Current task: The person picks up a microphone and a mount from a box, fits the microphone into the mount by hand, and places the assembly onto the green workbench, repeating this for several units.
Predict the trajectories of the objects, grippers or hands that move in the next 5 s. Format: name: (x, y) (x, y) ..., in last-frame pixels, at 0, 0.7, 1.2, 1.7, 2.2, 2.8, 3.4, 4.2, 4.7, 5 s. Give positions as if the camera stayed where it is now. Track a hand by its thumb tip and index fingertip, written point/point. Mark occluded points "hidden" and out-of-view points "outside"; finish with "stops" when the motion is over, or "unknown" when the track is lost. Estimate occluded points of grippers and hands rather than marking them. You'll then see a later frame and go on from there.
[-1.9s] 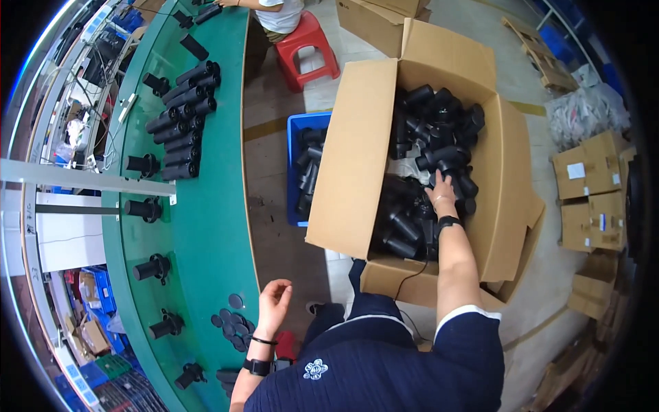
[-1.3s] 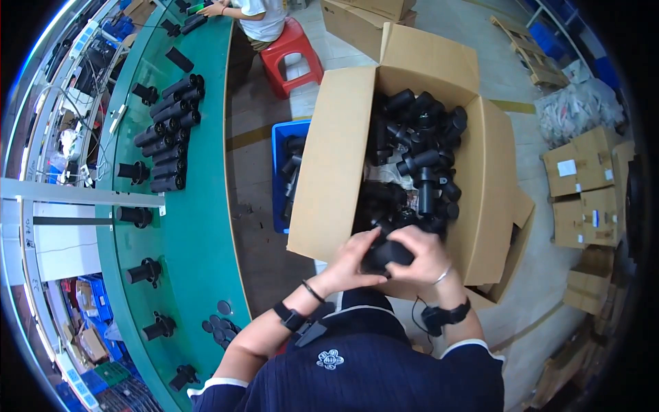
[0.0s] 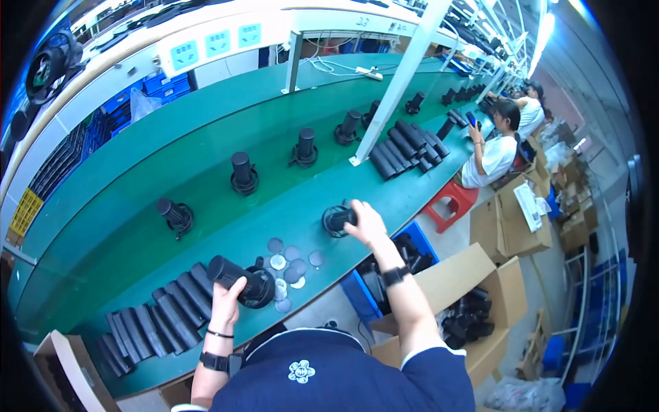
black microphone with ring mount: (242, 282) (226, 250) (225, 251) (238, 251) (233, 250) (241, 252) (247, 251) (246, 250) stops
black microphone with ring mount: (340, 219) (323, 206) stops
left hand: (244, 279)/(237, 269) (210, 245)/(217, 240) (214, 246)/(215, 236) (243, 265)/(227, 236) (223, 252)/(222, 239) (232, 246)/(245, 252) (224, 232)/(240, 239) (230, 215)/(242, 241) (226, 234)/(238, 247) (232, 240)/(245, 247)
right hand: (349, 224)/(355, 207) (260, 260)/(257, 236) (257, 264)/(250, 237) (268, 259)/(257, 227) (266, 261)/(257, 234) (261, 260)/(245, 240) (263, 262)/(245, 247) (264, 262)/(244, 258) (253, 250)/(245, 234) (251, 254)/(243, 235)

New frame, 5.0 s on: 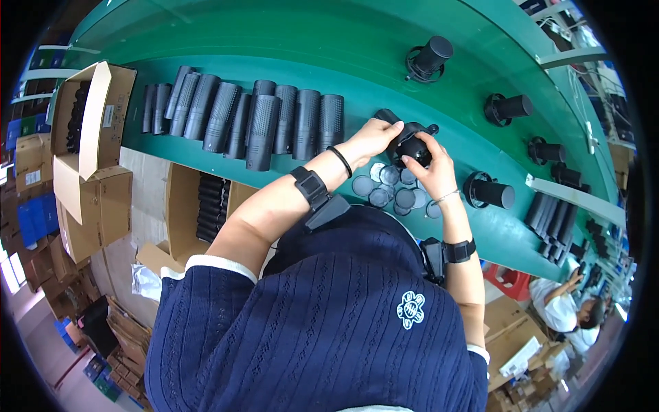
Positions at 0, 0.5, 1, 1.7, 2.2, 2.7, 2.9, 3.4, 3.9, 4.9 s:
left hand: (402, 123)/(402, 139) (397, 118)/(397, 139) (407, 121)/(403, 138) (411, 120)/(409, 129) (407, 117)/(406, 128) (403, 114)/(405, 126) (409, 120)/(396, 133) (409, 125)/(390, 132) (400, 116)/(392, 133) (400, 112)/(398, 128)

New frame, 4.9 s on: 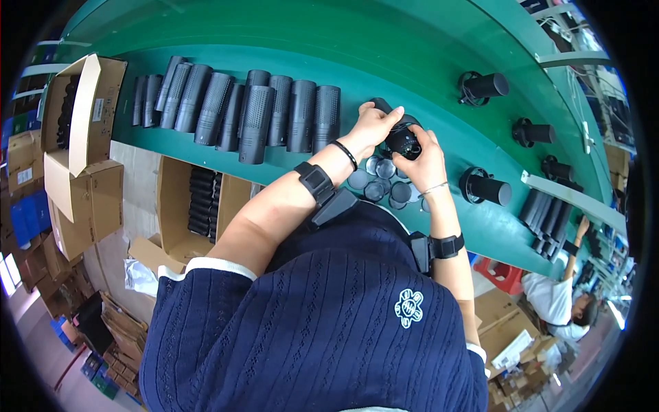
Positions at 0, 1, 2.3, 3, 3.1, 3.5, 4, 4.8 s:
left hand: (402, 110)/(398, 125) (390, 104)/(394, 126) (411, 106)/(407, 122) (400, 97)/(388, 105) (394, 105)/(388, 117) (395, 114)/(396, 129) (386, 107)/(386, 120) (383, 99)/(386, 115)
right hand: (398, 154)/(412, 128) (399, 153)/(410, 122) (409, 154)/(398, 129) (405, 148)/(409, 119) (407, 146)/(415, 122) (399, 151)/(411, 128) (403, 138)/(412, 127) (428, 129)/(412, 134)

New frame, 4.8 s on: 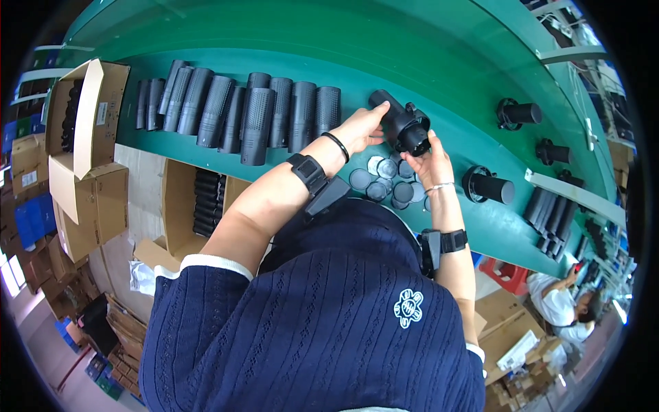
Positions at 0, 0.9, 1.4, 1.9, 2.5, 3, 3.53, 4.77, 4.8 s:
black microphone with ring mount: (402, 124) (421, 103) (404, 142) (401, 144) (402, 141) (400, 135) (400, 139) (396, 133) (395, 133)
left hand: (388, 102)/(391, 118) (427, 80)/(414, 81) (394, 109)/(391, 121) (410, 120)/(407, 129) (411, 119)/(411, 128) (407, 113)/(404, 125) (410, 119)/(388, 128) (392, 139)/(383, 122) (391, 137)/(382, 121)
right hand: (434, 132)/(417, 136) (423, 178)/(443, 164) (402, 156)/(416, 137) (402, 158)/(413, 136) (403, 159)/(406, 135) (402, 160)/(392, 141) (400, 163)/(397, 141) (392, 155)/(411, 134) (393, 154)/(412, 134)

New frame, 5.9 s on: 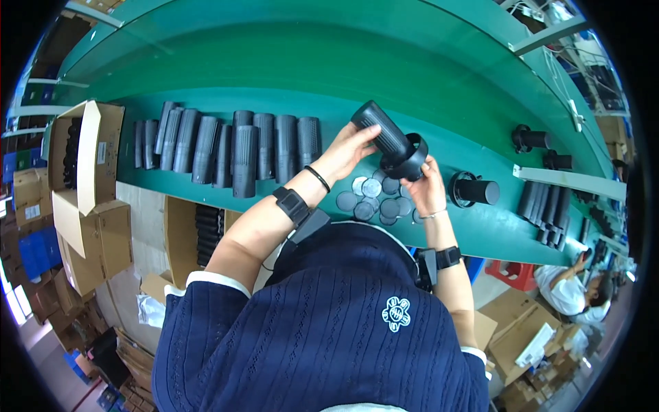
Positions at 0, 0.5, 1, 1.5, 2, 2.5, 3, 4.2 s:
black microphone with ring mount: (392, 142) (409, 98) (419, 85) (409, 89) stops
black microphone with ring mount: (474, 191) (474, 191) (474, 191) (411, 177) (314, 144) (317, 139) (326, 141) (337, 138)
left hand: (375, 126)/(378, 122) (419, 99)/(405, 77) (417, 90)/(403, 61) (389, 170)/(390, 150) (333, 121)/(342, 127) (348, 137)/(349, 122) (363, 150)/(359, 125) (375, 151)/(369, 118)
right hand: (424, 165)/(419, 154) (429, 200)/(424, 191) (435, 213)/(442, 205) (412, 174)/(428, 151) (381, 166)/(387, 154) (362, 181)/(376, 153) (375, 184)/(382, 152) (384, 166)/(362, 175)

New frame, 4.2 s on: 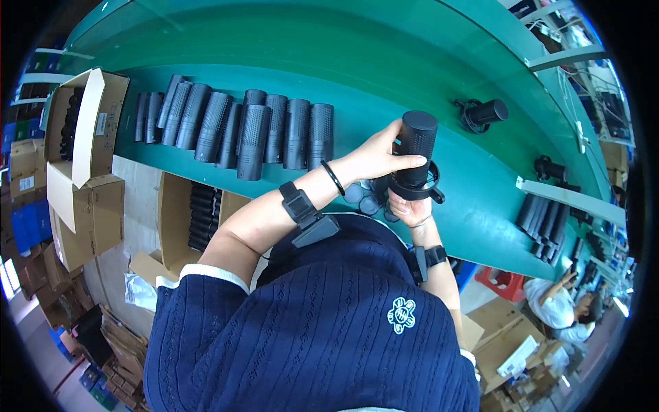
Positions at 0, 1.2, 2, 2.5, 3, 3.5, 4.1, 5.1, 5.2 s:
black microphone with ring mount: (416, 157) (392, 157) (387, 150) (392, 144) (392, 137) (402, 87) (433, 75) (493, 267) (493, 267)
left hand: (422, 163)/(415, 126) (403, 120)/(391, 126) (409, 121)/(400, 140) (381, 132)/(375, 141) (376, 113)/(383, 124) (407, 90)/(386, 67) (419, 70)/(405, 43) (421, 296)/(421, 295) (414, 316)/(416, 315)
right hand: (418, 175)/(396, 182) (395, 175)/(405, 153) (391, 174)/(384, 148) (404, 157)/(406, 142) (422, 144)/(409, 142) (433, 176)/(425, 173) (395, 281)/(393, 278) (381, 320)/(391, 318) (385, 333)/(392, 334)

